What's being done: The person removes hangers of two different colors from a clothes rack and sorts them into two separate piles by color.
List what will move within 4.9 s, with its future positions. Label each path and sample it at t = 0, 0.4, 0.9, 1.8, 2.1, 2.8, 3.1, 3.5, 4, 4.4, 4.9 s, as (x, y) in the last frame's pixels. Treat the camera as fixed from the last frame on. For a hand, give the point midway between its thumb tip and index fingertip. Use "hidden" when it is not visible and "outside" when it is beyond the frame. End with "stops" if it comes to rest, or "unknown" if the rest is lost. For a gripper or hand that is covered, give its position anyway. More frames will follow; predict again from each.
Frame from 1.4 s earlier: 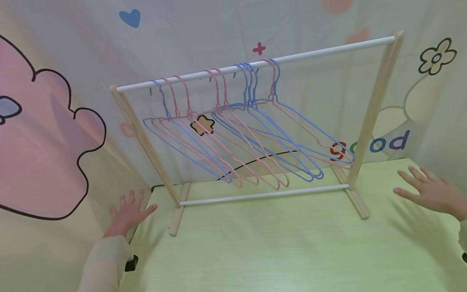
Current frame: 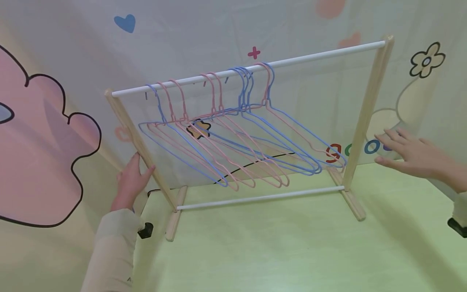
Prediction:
blue wire hanger: (284, 135) (284, 135) (284, 135) (284, 135) (279, 137) (283, 114) (294, 116) (316, 117) (334, 132) (343, 152) (345, 175)
left hand: (155, 157) (152, 149) stops
right hand: (369, 148) (357, 142) (343, 134) (308, 132) (301, 138) (307, 135) (321, 133) (349, 133) (370, 148) (377, 164) (374, 184)

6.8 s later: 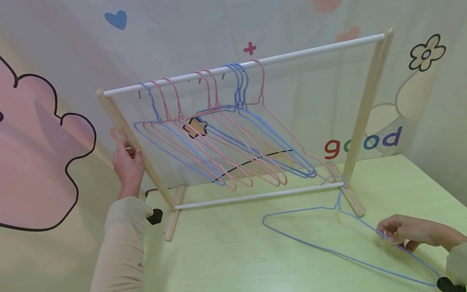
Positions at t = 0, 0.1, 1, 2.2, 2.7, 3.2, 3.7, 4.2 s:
right hand: (383, 235) (384, 235) (381, 237) (357, 204) (342, 173) (326, 149) (307, 137) (293, 135)

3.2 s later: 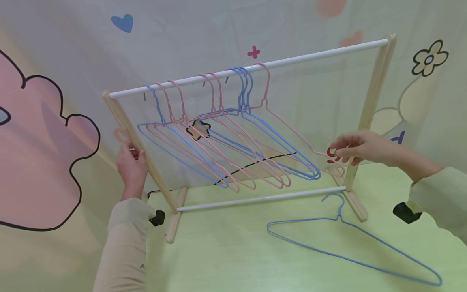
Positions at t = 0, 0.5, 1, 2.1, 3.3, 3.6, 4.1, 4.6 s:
pink wire hanger: (280, 137) (280, 137) (280, 137) (289, 117) (326, 149) (321, 159) (307, 179) (292, 195)
right hand: (329, 152) (310, 140) (297, 138) (315, 126) (356, 153) (350, 163) (335, 183) (320, 198)

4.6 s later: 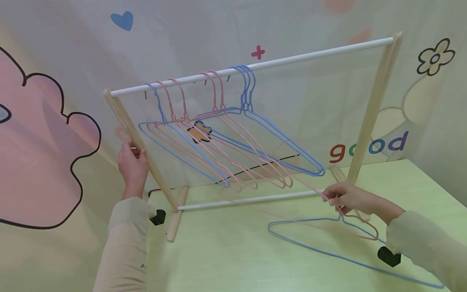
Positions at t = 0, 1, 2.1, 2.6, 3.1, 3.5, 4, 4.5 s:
pink wire hanger: (293, 195) (254, 231) (227, 253) (220, 253) (217, 253) stops
right hand: (322, 198) (286, 224) (259, 238) (252, 238) (251, 238) (250, 239) (257, 226) (271, 209)

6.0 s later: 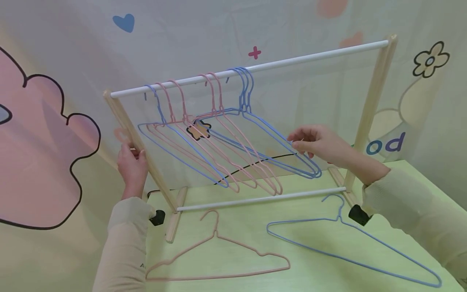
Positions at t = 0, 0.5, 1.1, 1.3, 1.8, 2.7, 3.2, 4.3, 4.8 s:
blue wire hanger: (259, 136) (258, 137) (264, 120) (272, 121) (299, 125) (331, 164) (333, 186) (340, 228) (345, 235)
right hand: (288, 144) (277, 135) (280, 133) (288, 132) (321, 133) (357, 166) (355, 189) (366, 224) (373, 231)

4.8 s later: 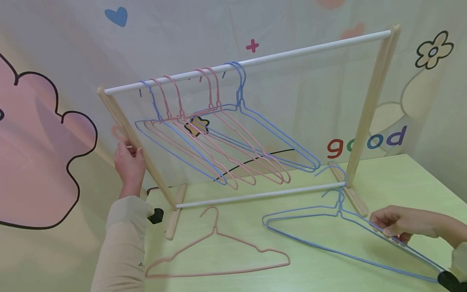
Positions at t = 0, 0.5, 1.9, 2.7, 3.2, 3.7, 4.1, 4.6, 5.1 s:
blue wire hanger: (255, 131) (255, 131) (255, 131) (255, 131) (255, 131) (255, 131) (254, 131) (256, 118) (279, 113)

